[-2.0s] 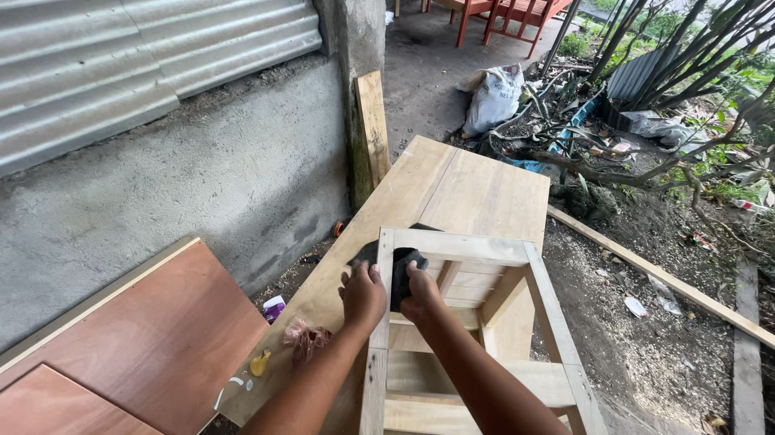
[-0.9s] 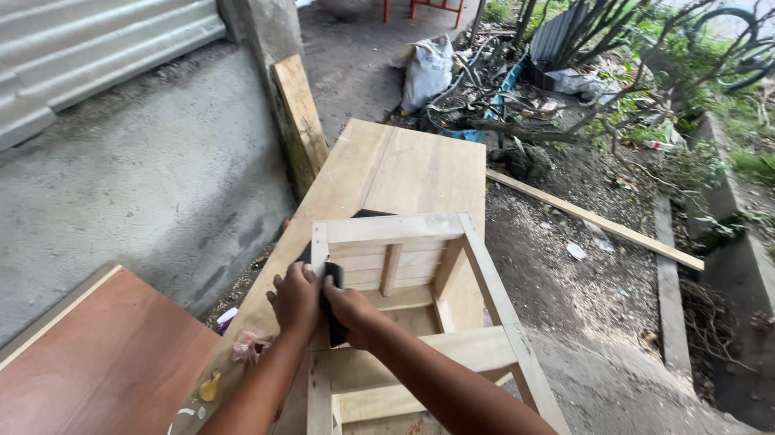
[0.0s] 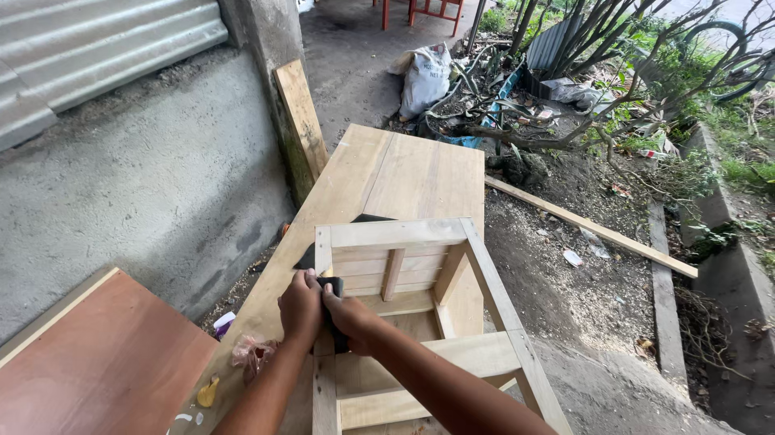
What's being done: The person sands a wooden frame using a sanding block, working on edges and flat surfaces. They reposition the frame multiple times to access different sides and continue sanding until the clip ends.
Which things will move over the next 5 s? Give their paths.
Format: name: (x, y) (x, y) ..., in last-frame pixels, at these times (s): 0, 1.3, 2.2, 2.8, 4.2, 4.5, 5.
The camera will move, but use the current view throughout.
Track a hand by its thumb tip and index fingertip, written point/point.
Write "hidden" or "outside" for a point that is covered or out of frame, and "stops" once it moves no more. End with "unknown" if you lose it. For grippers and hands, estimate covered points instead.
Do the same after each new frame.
dark folded sandpaper: (333, 304) (345, 287) (349, 292) (348, 285) (327, 324) stops
left hand: (311, 273)/(314, 280) (323, 268)/(323, 278) (317, 264)/(320, 273) (319, 265)/(321, 274) (338, 354)/(335, 325) (335, 346)/(331, 322) (342, 337)/(340, 329)
right hand: (328, 285)/(319, 309) (340, 268)/(329, 292) (344, 264)/(333, 289) (344, 257)/(331, 280) (385, 336)/(396, 343) (370, 341)/(384, 352) (362, 339)/(381, 358)

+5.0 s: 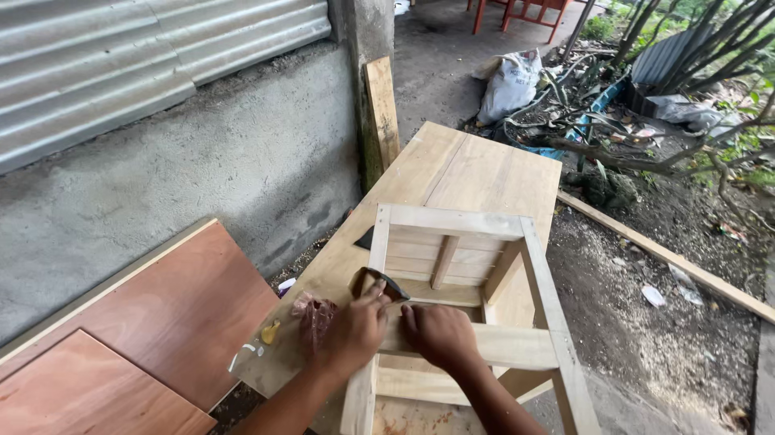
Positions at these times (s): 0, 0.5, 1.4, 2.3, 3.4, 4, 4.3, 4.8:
dark folded sandpaper: (378, 285) (388, 281) (384, 271) (380, 333) (382, 331) (382, 324) (373, 373) (387, 409)
left hand: (388, 303)/(387, 297) (387, 302)/(390, 280) (382, 287)/(384, 292) (374, 358)/(381, 351) (378, 357)/(382, 352) (377, 353)/(381, 358) (375, 400)/(381, 394) (366, 373)/(382, 376)
right hand: (406, 308)/(420, 331) (413, 305)/(425, 331) (420, 303)/(434, 330) (399, 337)/(424, 300) (477, 352)/(490, 308) (438, 337)/(448, 303) (435, 336)/(446, 302) (441, 338)/(450, 306)

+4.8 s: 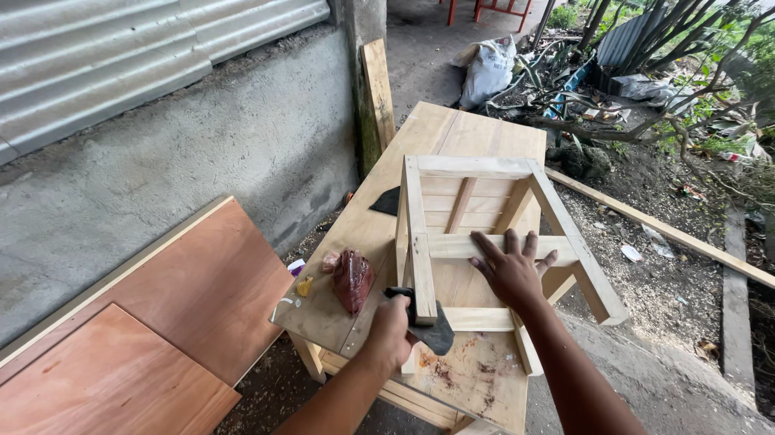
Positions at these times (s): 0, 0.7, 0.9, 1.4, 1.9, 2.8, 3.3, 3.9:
dark folded sandpaper: (427, 326) (435, 305) (434, 336) (435, 296) (435, 297) (423, 254) (432, 284) (415, 305)
left hand: (406, 298)/(420, 301) (402, 295)/(421, 289) (401, 308)/(423, 299) (399, 290)/(424, 283) (397, 291)/(424, 285) (413, 283)/(415, 279) (421, 283)/(421, 297) (426, 334)/(420, 343)

